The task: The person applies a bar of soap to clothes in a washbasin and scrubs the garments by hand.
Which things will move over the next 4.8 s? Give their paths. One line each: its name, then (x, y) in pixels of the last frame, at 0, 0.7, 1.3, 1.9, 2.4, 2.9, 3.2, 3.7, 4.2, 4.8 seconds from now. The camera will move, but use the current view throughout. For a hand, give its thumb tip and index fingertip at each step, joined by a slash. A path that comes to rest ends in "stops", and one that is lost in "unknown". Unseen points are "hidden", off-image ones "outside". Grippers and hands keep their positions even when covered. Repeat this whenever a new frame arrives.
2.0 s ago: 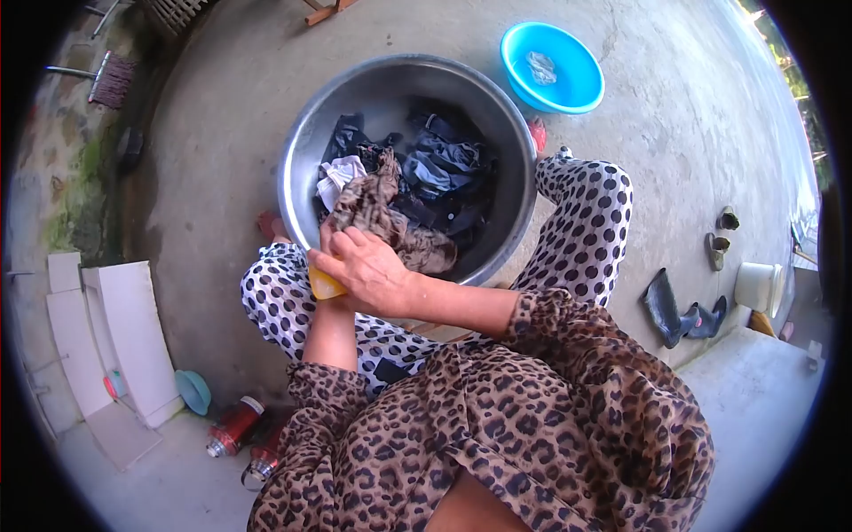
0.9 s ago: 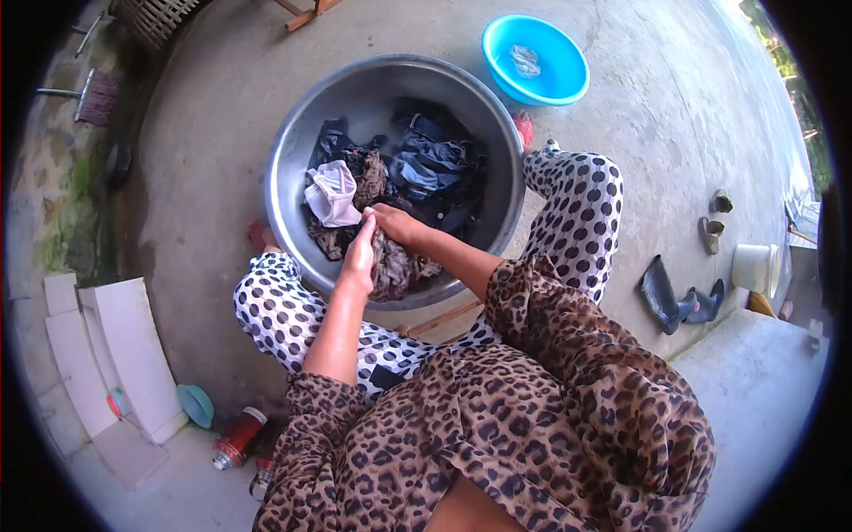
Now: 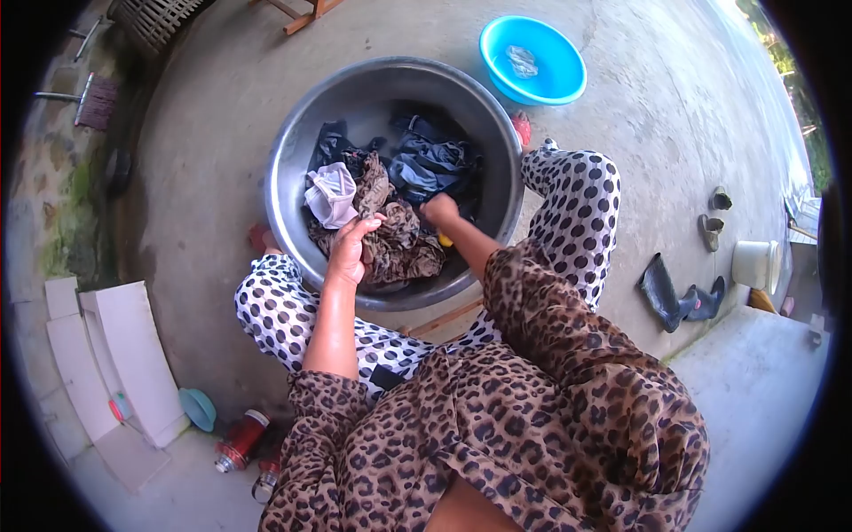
yellow soap bar: (445, 238) (458, 194) stops
brown leopard-print garment: (397, 246) (383, 231) (402, 201) (402, 246) (406, 234) (410, 239) (414, 252) (377, 218) (413, 245) (405, 262)
left hand: (372, 223)/(378, 214) (322, 205)/(325, 200) (352, 217)/(354, 224) (337, 223)/(355, 213) (354, 227)/(370, 214) (348, 238)/(365, 226) (398, 226)/(403, 233) (300, 209)/(314, 203) (344, 230)/(360, 222) (375, 220)/(399, 213)
right hand: (418, 206)/(431, 203) (368, 182)/(370, 189) (429, 118)/(416, 118) (322, 281)/(332, 257) (337, 259)/(356, 264) (342, 252)/(355, 256) (397, 169)/(402, 189) (401, 167)/(393, 165) (340, 249)/(355, 247) (373, 201)/(385, 212)

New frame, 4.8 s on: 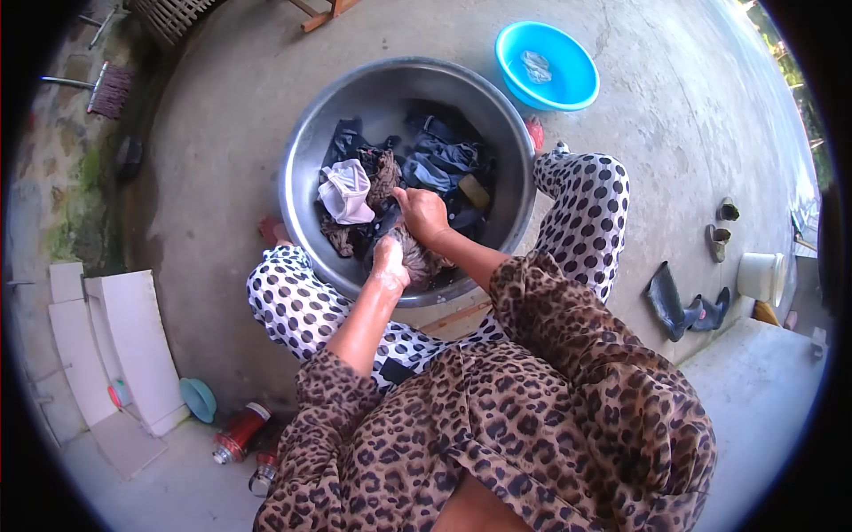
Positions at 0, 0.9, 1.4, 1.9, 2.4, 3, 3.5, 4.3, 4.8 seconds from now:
brown leopard-print garment: (418, 257) (399, 205) (408, 249) (416, 244) (396, 225) (411, 224) (415, 234) (396, 220) (407, 224)
left hand: (390, 214)/(413, 209) (345, 200)/(355, 195) (385, 216)/(398, 208) (394, 211)/(415, 212) (324, 196)/(336, 189) (340, 207)/(362, 206) (365, 234)/(376, 222) (339, 189)/(356, 180) (340, 208)/(356, 214)
right hand: (390, 195)/(401, 207) (410, 159)/(398, 164) (383, 199)/(392, 210) (406, 177)/(415, 191) (419, 218)/(427, 194) (340, 282)/(348, 261) (355, 250)/(366, 252) (411, 212)/(411, 188) (342, 270)/(353, 251)

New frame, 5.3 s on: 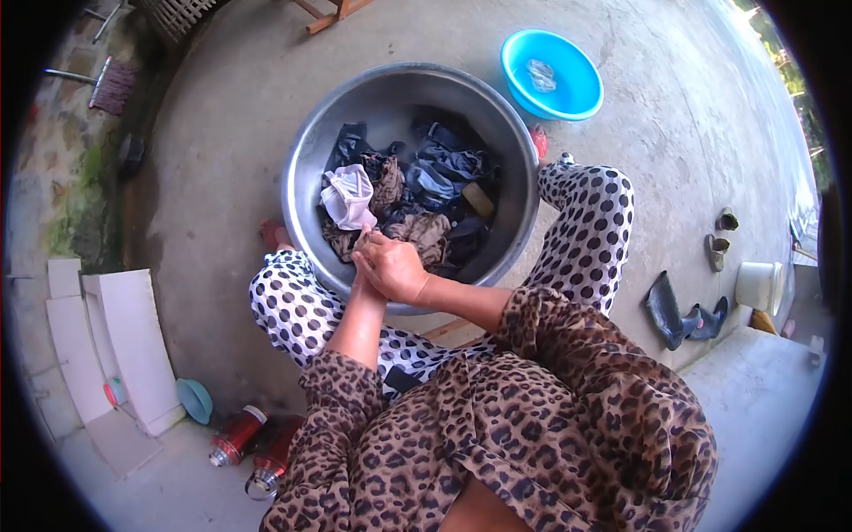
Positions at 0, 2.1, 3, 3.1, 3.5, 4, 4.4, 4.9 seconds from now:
brown leopard-print garment: (421, 235) (415, 259) (401, 213) (404, 214) (417, 239) (426, 236) (419, 238) (427, 241)
left hand: (392, 251)/(385, 244) (395, 223)/(413, 220) (347, 195)/(353, 190) (356, 194)/(362, 192) (355, 212)/(369, 223) (373, 222)/(387, 224) (375, 228)/(391, 223) (425, 224)/(420, 228)
right hand: (359, 255)/(370, 256) (395, 200)/(405, 211) (422, 167)/(421, 164) (421, 163)/(423, 157) (351, 270)/(362, 257) (364, 235)/(379, 235) (360, 243)/(375, 245) (415, 173)/(419, 191)

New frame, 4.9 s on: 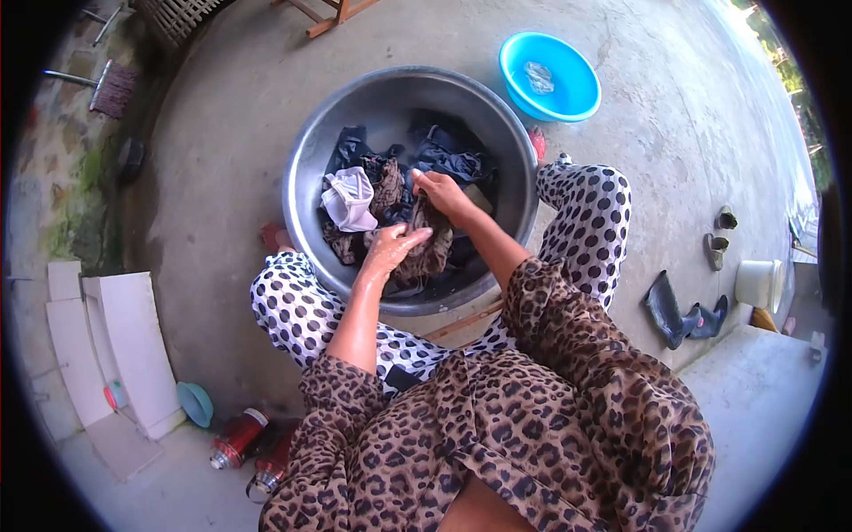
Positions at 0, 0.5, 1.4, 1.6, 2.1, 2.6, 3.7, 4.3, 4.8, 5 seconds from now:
brown leopard-print garment: (426, 242) (400, 216) (421, 236) (414, 253) (421, 251) (399, 227) (423, 233) (417, 228) (394, 208) (391, 218)
left hand: (424, 224)/(420, 229) (348, 196)/(353, 191) (379, 224)/(391, 226) (398, 224)/(416, 220) (395, 208)/(424, 212) (339, 194)/(338, 191) (397, 236)/(402, 229) (404, 219)/(389, 218) (339, 197)/(343, 189) (362, 203)/(372, 199)
right hand: (413, 174)/(418, 192) (422, 169)/(416, 174) (366, 238)/(379, 243) (403, 203)/(411, 215) (410, 187)/(421, 205) (412, 221)/(411, 201) (363, 250)/(372, 249) (409, 179)/(410, 188) (426, 165)/(413, 163) (399, 186)/(405, 173)

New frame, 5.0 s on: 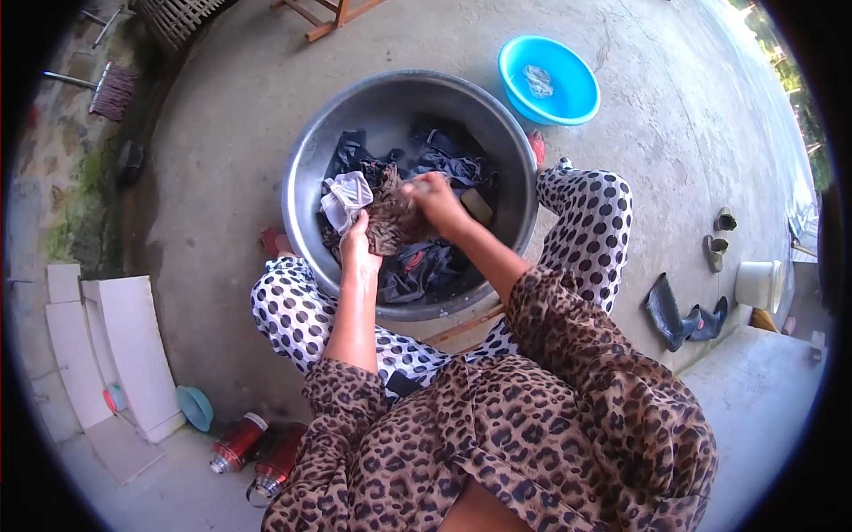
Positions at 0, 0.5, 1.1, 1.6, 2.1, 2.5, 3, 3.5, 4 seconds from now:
brown leopard-print garment: (391, 223) (426, 269) (426, 261) (403, 230) (391, 216) (414, 262) (418, 267) (415, 247) (395, 222)
left hand: (363, 208)/(373, 204) (398, 222)/(413, 221) (409, 215)/(421, 223) (351, 206)/(353, 205) (362, 212)/(370, 205) (391, 222)/(407, 216) (401, 220)/(410, 233) (411, 230)/(403, 228) (344, 217)/(341, 217)
right hand: (400, 192)/(405, 178) (395, 212)/(406, 225) (412, 187)/(422, 201) (420, 240)/(421, 220) (388, 203)/(389, 192) (389, 219)/(398, 219) (406, 200)/(414, 214) (409, 233)/(401, 206) (413, 191)/(408, 180)

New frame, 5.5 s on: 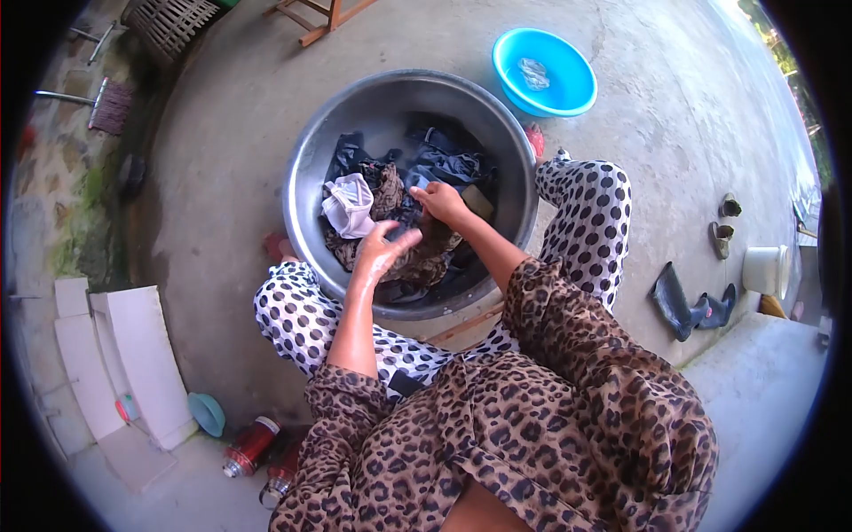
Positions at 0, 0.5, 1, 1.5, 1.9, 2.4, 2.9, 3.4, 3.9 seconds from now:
brown leopard-print garment: (426, 253) (390, 232) (396, 220) (410, 260) (420, 235) (426, 233) (397, 216) (415, 264) (424, 263)
left hand: (409, 228)/(396, 227) (357, 206)/(364, 200) (359, 213)/(360, 209) (391, 229)/(400, 225) (377, 236)/(394, 231) (420, 253)/(397, 243) (375, 210)/(372, 202) (388, 224)/(406, 224) (402, 222)/(413, 224)
right hand: (408, 190)/(423, 202) (405, 247)/(403, 225) (415, 176)/(422, 171) (384, 218)/(392, 219) (374, 247)/(382, 245) (429, 173)/(426, 192) (417, 179)/(422, 181) (385, 208)/(392, 212) (404, 196)/(414, 208)

